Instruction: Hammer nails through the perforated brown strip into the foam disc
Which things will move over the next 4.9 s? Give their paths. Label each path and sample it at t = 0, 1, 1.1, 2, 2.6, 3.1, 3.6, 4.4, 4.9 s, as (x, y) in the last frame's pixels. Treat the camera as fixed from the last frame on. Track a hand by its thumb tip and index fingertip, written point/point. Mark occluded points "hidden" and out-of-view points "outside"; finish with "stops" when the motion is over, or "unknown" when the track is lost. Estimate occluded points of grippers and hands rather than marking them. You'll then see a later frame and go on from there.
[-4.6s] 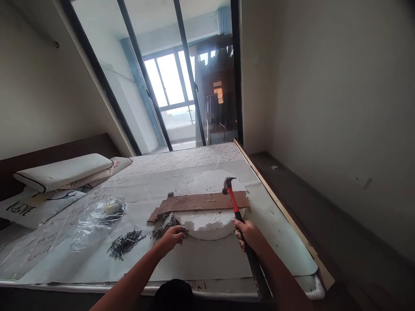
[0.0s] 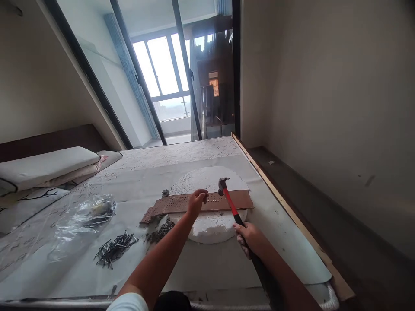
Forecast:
red and black claw hammer: (240, 224) (253, 229) (255, 227) (253, 223) (251, 219) (251, 219) (248, 219) (241, 219) (237, 224)
left hand: (203, 194)/(207, 194) (175, 244)/(177, 241) (179, 239)/(179, 239) (206, 189)/(208, 190) (223, 189)/(224, 194) (224, 189)/(226, 192) (223, 191)/(225, 194) (223, 195)/(226, 199) (223, 198)/(226, 200)
right hand: (232, 223)/(236, 232) (244, 222)/(248, 231) (245, 221)/(250, 230) (243, 215)/(248, 225) (241, 214)/(245, 223) (241, 215)/(245, 224) (238, 216)/(243, 225) (231, 220)/(238, 228) (230, 224)/(236, 231)

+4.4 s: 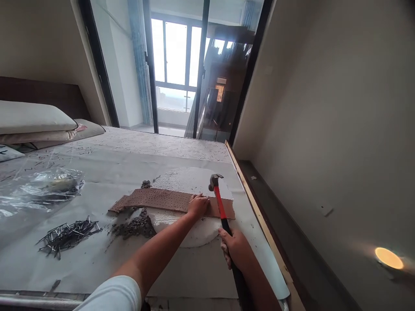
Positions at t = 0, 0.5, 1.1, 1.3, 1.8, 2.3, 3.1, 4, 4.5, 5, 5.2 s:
red and black claw hammer: (227, 230) (220, 234) (225, 226) (222, 236) (221, 249) (185, 288) (172, 262) stops
left hand: (209, 201)/(211, 206) (208, 204)/(210, 207) (200, 198)/(204, 191) (197, 195)/(202, 190) (171, 196)/(176, 190) (153, 235)/(153, 237) (186, 240)/(194, 239) (189, 232)/(197, 232) (190, 232)/(197, 233) (190, 231)/(197, 231) (190, 229)/(196, 229)
right hand: (216, 229)/(222, 239) (214, 233)/(218, 241) (216, 230)/(221, 241) (216, 235)/(219, 242) (214, 249)/(217, 256) (195, 291)/(193, 283) unknown

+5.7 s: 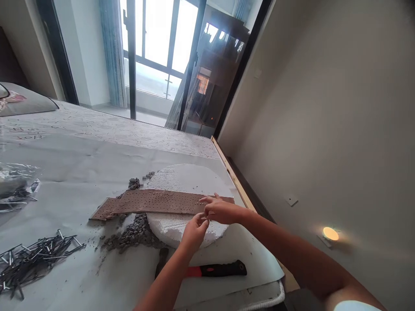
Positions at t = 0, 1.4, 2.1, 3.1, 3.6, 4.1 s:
left hand: (209, 222)/(212, 218) (215, 229)/(222, 228) (223, 237)/(227, 246) (210, 233)/(214, 239) unknown
right hand: (208, 216)/(208, 218) (229, 197)/(207, 200) (218, 205)/(216, 208) (206, 209)/(205, 204) stops

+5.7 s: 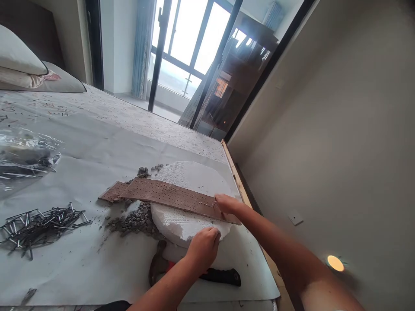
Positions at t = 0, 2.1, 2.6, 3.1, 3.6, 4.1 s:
left hand: (218, 234)/(220, 244) (211, 230)/(216, 230) (211, 229)/(217, 232) (197, 229)/(205, 227) (191, 226)/(199, 223) (193, 227)/(200, 227)

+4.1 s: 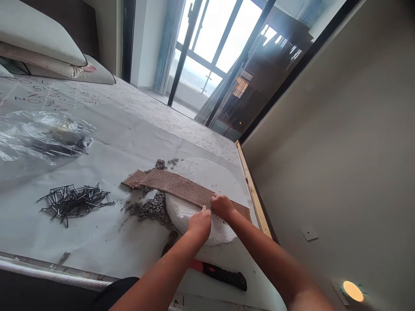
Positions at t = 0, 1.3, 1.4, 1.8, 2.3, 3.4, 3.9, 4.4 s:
steel nail: hidden hidden hidden hidden hidden hidden (217, 204) (223, 194)
left hand: (206, 221)/(212, 222) (217, 211)/(216, 211) (218, 211)/(217, 212) (213, 203)/(218, 213) (214, 214)/(214, 215) (214, 209)/(213, 210) (214, 211)/(209, 210) (213, 208)/(208, 208)

